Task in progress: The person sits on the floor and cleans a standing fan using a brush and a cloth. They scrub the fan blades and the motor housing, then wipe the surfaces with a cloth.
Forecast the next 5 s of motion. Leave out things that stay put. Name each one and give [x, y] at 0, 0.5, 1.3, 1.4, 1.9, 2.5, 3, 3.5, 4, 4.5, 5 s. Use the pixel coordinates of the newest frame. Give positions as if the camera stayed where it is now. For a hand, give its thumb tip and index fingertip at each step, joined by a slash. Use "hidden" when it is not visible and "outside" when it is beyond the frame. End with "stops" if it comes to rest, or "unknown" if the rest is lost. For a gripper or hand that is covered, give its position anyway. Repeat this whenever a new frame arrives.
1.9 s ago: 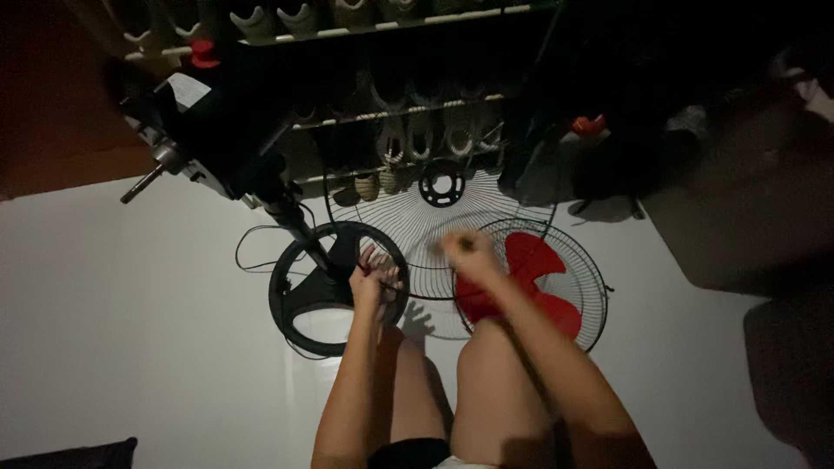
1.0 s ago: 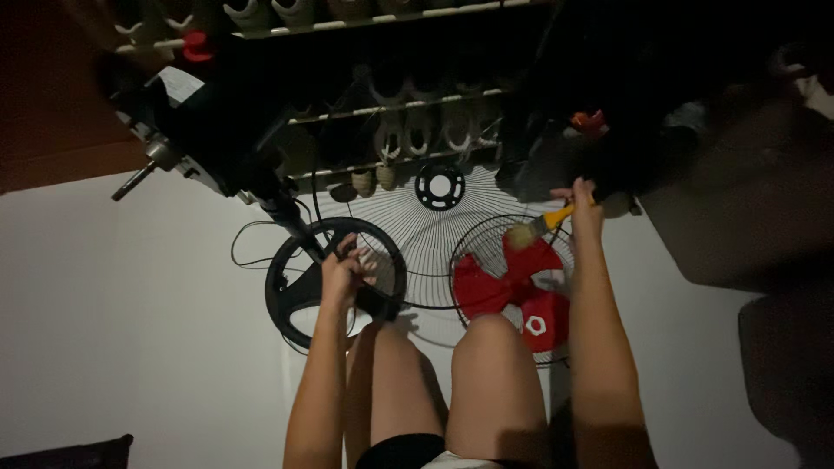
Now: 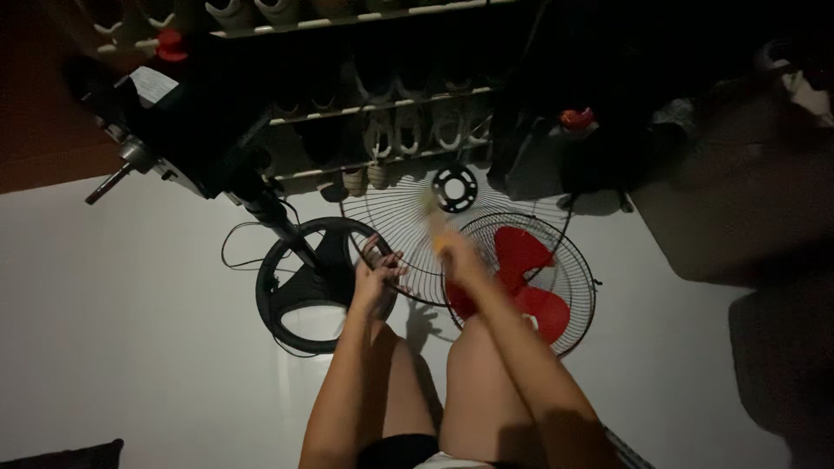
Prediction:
black wire rear fan grille: [455, 193] [450, 199] [439, 194] [436, 189] [442, 192] [431, 202] [450, 194] [429, 202] [449, 208] [450, 205] [434, 207]
yellow-handled paintbrush: [437, 231] [438, 242] [444, 238] [414, 273] [417, 271] [458, 255] [541, 233] [514, 236] [465, 232] [453, 224] [498, 214]
left hand: [388, 277]/[376, 244] [385, 275]/[376, 244] [378, 273]/[366, 237] [375, 271]/[362, 232] [377, 273]/[367, 236] [364, 274]/[354, 235] [352, 240]/[337, 209] [377, 274]/[356, 242] [384, 278]/[370, 249] [380, 275]/[367, 245] [362, 277]/[347, 238]
right hand: [440, 250]/[436, 238] [441, 254]/[439, 242] [441, 250]/[440, 243] [416, 288]/[410, 278] [420, 281]/[419, 267] [461, 253]/[460, 248] [555, 220]/[544, 225] [520, 227]/[520, 231] [462, 235]/[458, 225] [453, 234]/[453, 229] [494, 218]/[496, 208]

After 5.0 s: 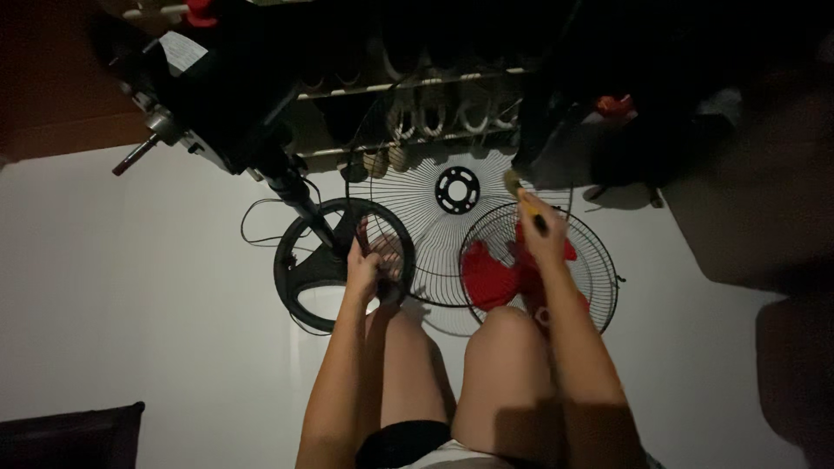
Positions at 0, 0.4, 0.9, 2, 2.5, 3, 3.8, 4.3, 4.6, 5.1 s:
black wire rear fan grille: [457, 190] [467, 194] [459, 201] [463, 194] [465, 195] [464, 195] [464, 193] [466, 194] [460, 194] [440, 246]
yellow-handled paintbrush: [525, 202] [552, 206] [523, 230] [470, 216] [412, 270] [424, 251] [457, 263] [458, 236] [522, 212] [489, 254]
left hand: [380, 259]/[367, 218] [371, 242]/[363, 204] [382, 256]/[361, 216] [379, 249]/[361, 203] [381, 244]/[361, 199] [379, 248]/[362, 201] [378, 244]/[361, 197] [379, 251]/[363, 199] [374, 250]/[357, 206] [376, 224]/[349, 218]
right hand: [521, 206]/[523, 195] [548, 212]/[549, 202] [520, 230]/[521, 224] [473, 216]/[474, 213] [420, 275]/[419, 269] [427, 259]/[426, 252] [459, 258]/[454, 267] [461, 239]/[457, 233] [522, 211]/[518, 204] [478, 268]/[469, 264]

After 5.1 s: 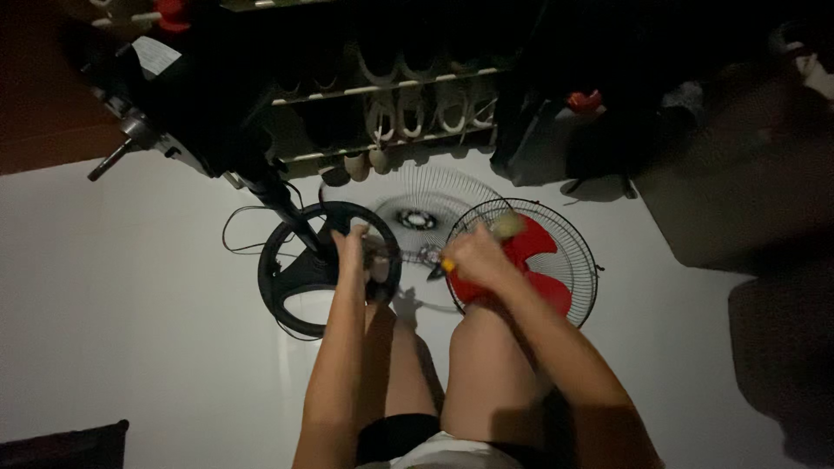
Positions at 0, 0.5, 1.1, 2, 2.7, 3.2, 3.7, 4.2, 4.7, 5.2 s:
black wire rear fan grille: [424, 245] [434, 237] [422, 207] [423, 200] [427, 212] [435, 226] [434, 219] [436, 220] [429, 191] [431, 180]
yellow-handled paintbrush: [472, 250] [485, 189] [437, 236] [480, 221] [453, 190] [475, 189] [499, 154] [513, 172] [499, 208] [485, 215]
left hand: [361, 226]/[333, 222] [388, 224]/[378, 238] [324, 209]/[340, 236] [332, 208]/[351, 234] [336, 216]/[346, 247] [347, 222]/[355, 251] [328, 219]/[337, 247] [333, 218]/[344, 245] [318, 203]/[333, 229] [320, 201]/[336, 228]
right hand: [462, 264]/[452, 261] [457, 192]/[454, 187] [441, 230]/[434, 232] [479, 212]/[477, 211] [470, 205]/[465, 198] [483, 193]/[477, 191] [504, 169]/[501, 167] [510, 178]/[509, 179] [495, 214]/[497, 213] [480, 224]/[481, 223]

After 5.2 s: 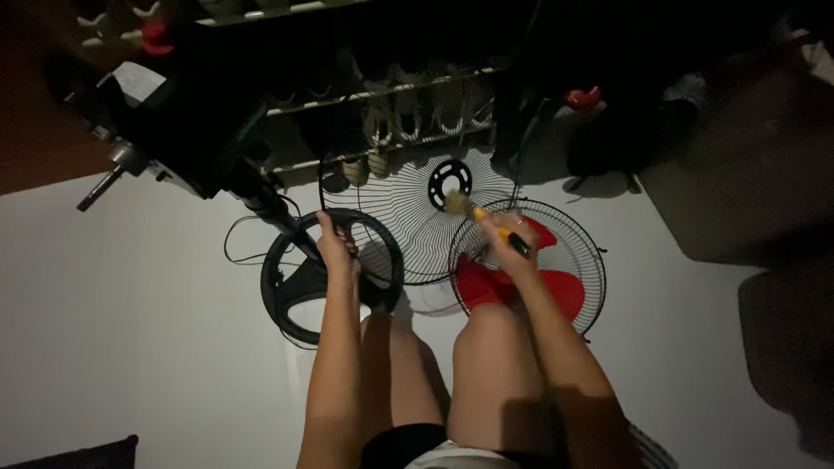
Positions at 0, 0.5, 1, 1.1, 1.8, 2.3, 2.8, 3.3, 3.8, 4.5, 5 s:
black wire rear fan grille: [429, 186] [421, 194] [441, 245] [437, 242] [438, 205] [436, 187] [426, 177] [423, 168] [421, 174] [410, 175] [413, 190]
yellow-handled paintbrush: [485, 221] [470, 226] [480, 190] [495, 180] [446, 249] [418, 273] [439, 261] [441, 255] [471, 206] [503, 230] [499, 225]
left hand: [317, 213]/[334, 238] [323, 213]/[341, 236] [414, 219]/[410, 233] [395, 232]/[391, 239] [343, 206]/[356, 236] [335, 201]/[350, 232] [314, 204]/[332, 231] [313, 212]/[333, 236] [314, 219]/[331, 243] [308, 229]/[323, 244] [305, 239]/[323, 261]
right hand: [480, 230]/[482, 229] [465, 238]/[466, 236] [453, 201]/[439, 196] [473, 191]/[450, 179] [443, 245]/[441, 247] [417, 290]/[416, 285] [442, 277]/[439, 269] [442, 272]/[444, 275] [469, 216]/[470, 209] [508, 232]/[510, 230] [509, 230]/[511, 225]

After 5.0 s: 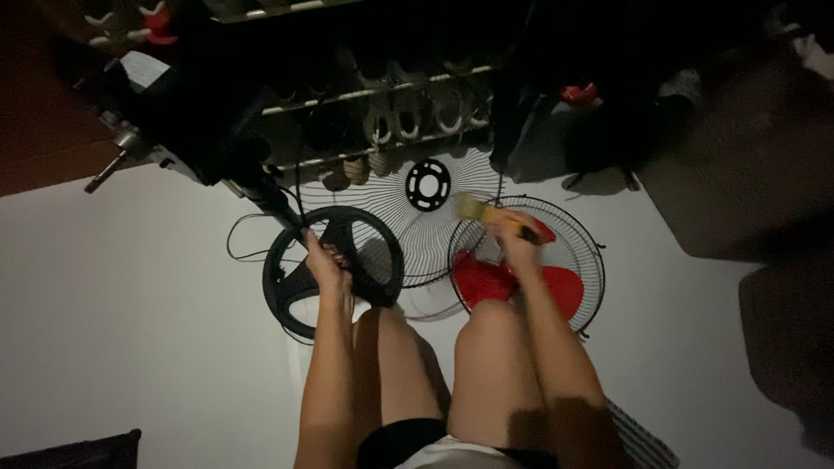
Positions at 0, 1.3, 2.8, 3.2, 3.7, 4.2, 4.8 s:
black wire rear fan grille: [410, 184] [407, 202] [422, 208] [429, 218] [432, 230] [439, 197] [431, 184]
yellow-handled paintbrush: [495, 218] [560, 193] [436, 221] [535, 161] [567, 160] [485, 186] [469, 230]
left hand: [306, 232]/[323, 253] [288, 235]/[307, 258] [332, 222]/[345, 247] [347, 237]/[348, 257] [315, 238]/[329, 257] [341, 222]/[359, 242] [327, 224]/[349, 245]
right hand: [505, 222]/[507, 218] [554, 188]/[559, 185] [448, 214]/[447, 212] [531, 152]/[533, 152] [578, 157]/[575, 157] [486, 196]/[487, 188] [481, 235]/[481, 230]

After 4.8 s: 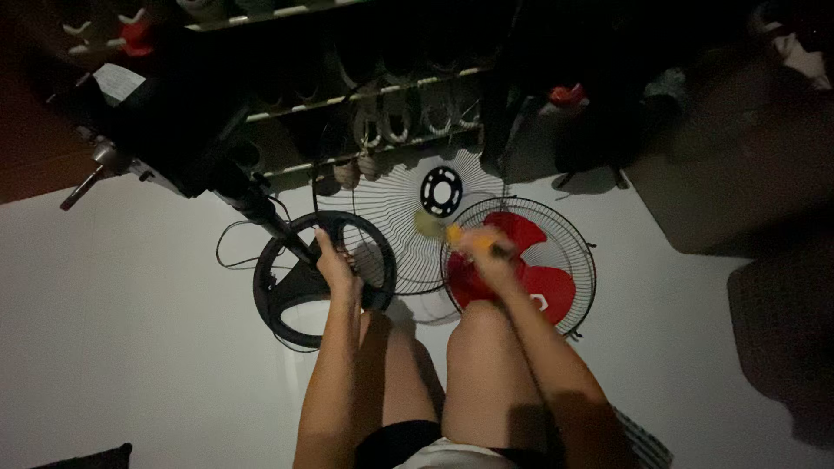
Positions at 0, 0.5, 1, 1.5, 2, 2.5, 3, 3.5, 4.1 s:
black wire rear fan grille: [421, 190] [418, 199] [444, 201] [456, 213] [454, 249] [439, 227] [432, 225] [467, 209] [513, 210]
yellow-handled paintbrush: [460, 236] [504, 255] [606, 367] [584, 385] hidden hidden hidden hidden [574, 395]
black fan stand with motor and round base: [229, 176] [229, 176] [229, 176] [229, 176] [229, 176] [229, 176] [238, 175] [265, 184] [275, 196]
left hand: [317, 232]/[339, 253] [320, 233]/[340, 255] [362, 209]/[373, 236] [414, 229]/[401, 234] [449, 300]/[433, 288] [272, 219]/[226, 213] [284, 197]/[260, 198] [299, 187]/[273, 200] [304, 222]/[291, 210]
right hand: [472, 240]/[471, 235] [511, 255]/[507, 254] [623, 373]/[617, 374] [597, 383]/[590, 388] [545, 254]/[520, 269] [521, 282]/[524, 279] [530, 293]/[526, 253] [566, 289]/[567, 253] [658, 221]/[655, 206]

